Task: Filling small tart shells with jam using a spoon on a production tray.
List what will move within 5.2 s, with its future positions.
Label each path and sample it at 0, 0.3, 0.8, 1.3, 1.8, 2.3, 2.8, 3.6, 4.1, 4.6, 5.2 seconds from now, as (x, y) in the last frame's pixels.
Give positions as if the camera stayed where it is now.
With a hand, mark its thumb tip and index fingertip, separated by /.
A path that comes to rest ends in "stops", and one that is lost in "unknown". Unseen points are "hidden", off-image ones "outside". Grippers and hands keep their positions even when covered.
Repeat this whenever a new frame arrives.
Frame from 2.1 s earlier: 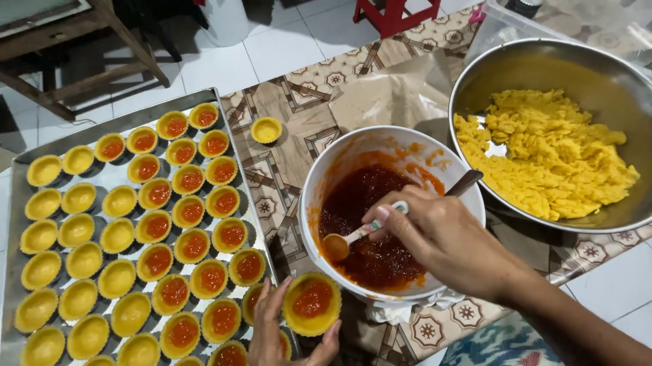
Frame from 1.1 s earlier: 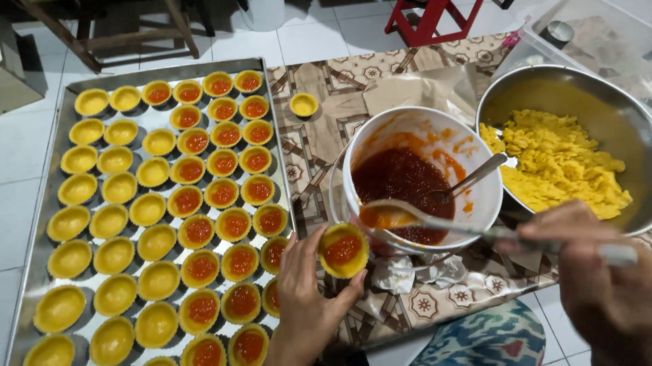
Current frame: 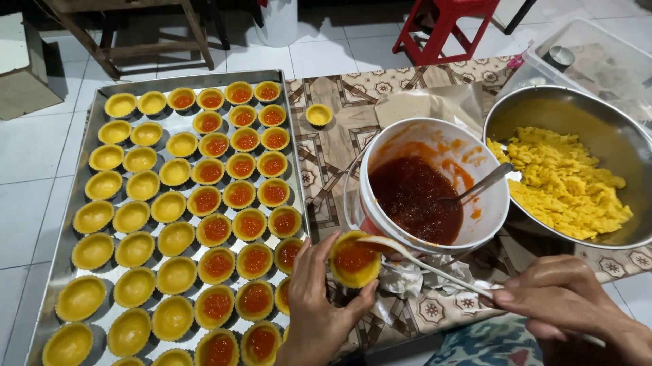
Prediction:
white plastic spoon with floral handle: (438, 271) (480, 279) (474, 246) (490, 227) (481, 243) (470, 233) (496, 250) (543, 253) (476, 279) (455, 280) (442, 276)
yellow tart shell with jam: (354, 259) (355, 259) (358, 256) (361, 256) (331, 245) (319, 239) (338, 244) (355, 248) (360, 256) (360, 260) (367, 265)
left hand: (378, 286)/(336, 236) (379, 288)/(336, 238) (377, 282)/(341, 236) (380, 281)/(342, 237) (357, 273)/(318, 228) (344, 262)/(297, 223) (360, 265)/(317, 223) (375, 276)/(337, 231) (378, 276)/(344, 235) (376, 269)/(351, 242) (386, 284)/(358, 246)
right hand: (535, 318)/(504, 296) (570, 321)/(522, 289) (503, 280)/(488, 258) (525, 279)/(508, 257) (516, 262)/(500, 253) (501, 264)/(488, 245) (530, 304)/(530, 265) (618, 294)/(576, 275) (550, 292)/(516, 290) (511, 289)/(486, 281) (508, 269)/(475, 277)

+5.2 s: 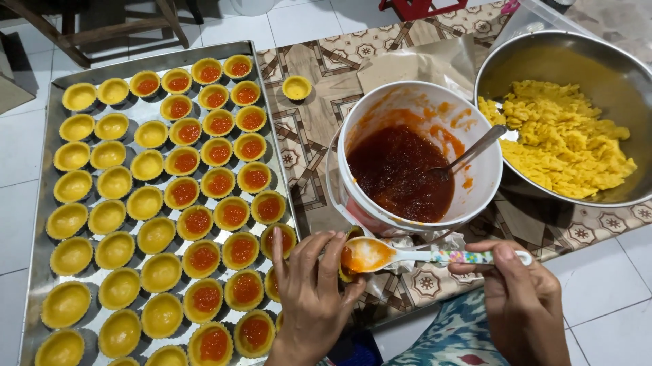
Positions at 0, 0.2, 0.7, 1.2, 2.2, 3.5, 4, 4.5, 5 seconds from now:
white plastic spoon with floral handle: (433, 256) (434, 255) (458, 252) (454, 256) (448, 248) (509, 216) (517, 222) (522, 223) (520, 213)
left hand: (372, 272)/(338, 235) (372, 268)/(336, 237) (371, 279)/(323, 227) (361, 266)/(326, 229) (363, 274)/(324, 226) (369, 275)/(326, 224) stops
right hand: (503, 245)/(469, 255) (501, 247)/(476, 248) (540, 246)/(506, 245) (522, 252)/(485, 268) (520, 239)/(488, 239) (553, 251)/(539, 252) (572, 262)/(562, 260) (581, 241)/(555, 234) (596, 231)/(571, 230)

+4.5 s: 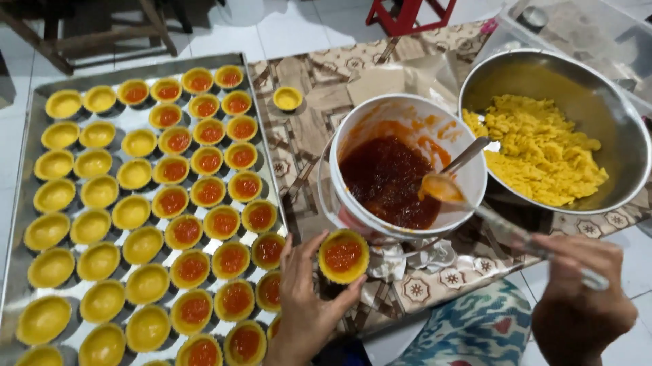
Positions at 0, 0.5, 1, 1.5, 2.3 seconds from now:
white plastic spoon with floral handle: (509, 229) (507, 219) (463, 289) (455, 313) (441, 320)
yellow tart shell with jam: (343, 256) (342, 254) (350, 266) (358, 282) (361, 290)
left hand: (366, 280)/(323, 234) (364, 286)/(323, 229) (363, 303)/(337, 224) (358, 323)/(360, 235) (355, 322)/(366, 239)
right hand: (564, 245)/(540, 239) (577, 235)/(554, 235) (586, 331)/(558, 318) outside/(527, 346) outside/(481, 340)

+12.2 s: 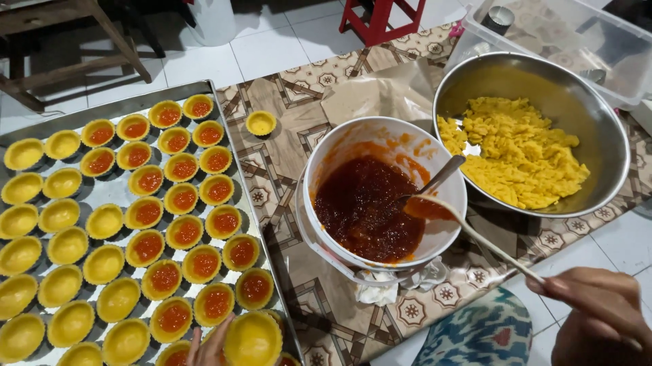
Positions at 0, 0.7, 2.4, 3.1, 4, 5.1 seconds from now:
white plastic spoon with floral handle: (489, 244) (456, 248) (503, 261) (442, 246) (388, 189) (396, 186)
yellow tart shell: (253, 340) (255, 335) (319, 290) (302, 299) (289, 305) (297, 288)
left hand: (256, 345)/(231, 315) (236, 340)/(230, 309) (341, 318)/(293, 267) (318, 324)/(277, 275) (310, 330)/(265, 277) (316, 313)/(273, 264)
right hand: (600, 322)/(557, 278) (528, 305)/(508, 280) (568, 317)/(560, 286) (489, 305)/(473, 280) (400, 195)/(393, 188) (428, 154)/(412, 174)

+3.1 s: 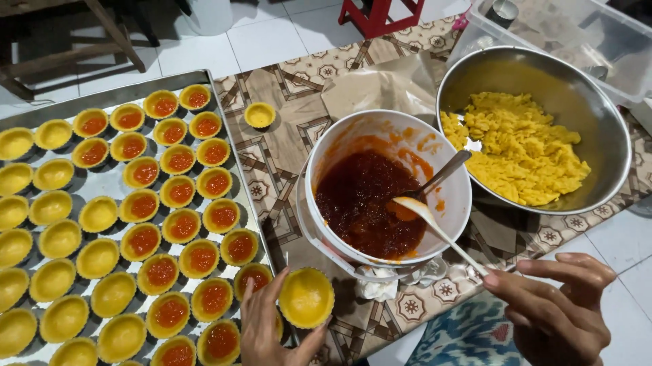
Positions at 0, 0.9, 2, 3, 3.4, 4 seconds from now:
white plastic spoon with floral handle: (453, 245) (399, 186) (407, 184) (379, 299) (374, 317) (406, 304)
yellow tart shell: (307, 297) (291, 302) (302, 286) (313, 276) (310, 282) (317, 292)
left hand: (323, 323)/(281, 273) (313, 328)/(268, 274) (321, 311)/(277, 262) (342, 300)/(282, 255) (343, 309)/(278, 262) (343, 322)/(300, 262)
right hand: (502, 306)/(486, 280) (412, 193)/(404, 185) (441, 150)/(422, 171) (490, 323)/(439, 310) outside/(428, 346) outside/(465, 326)

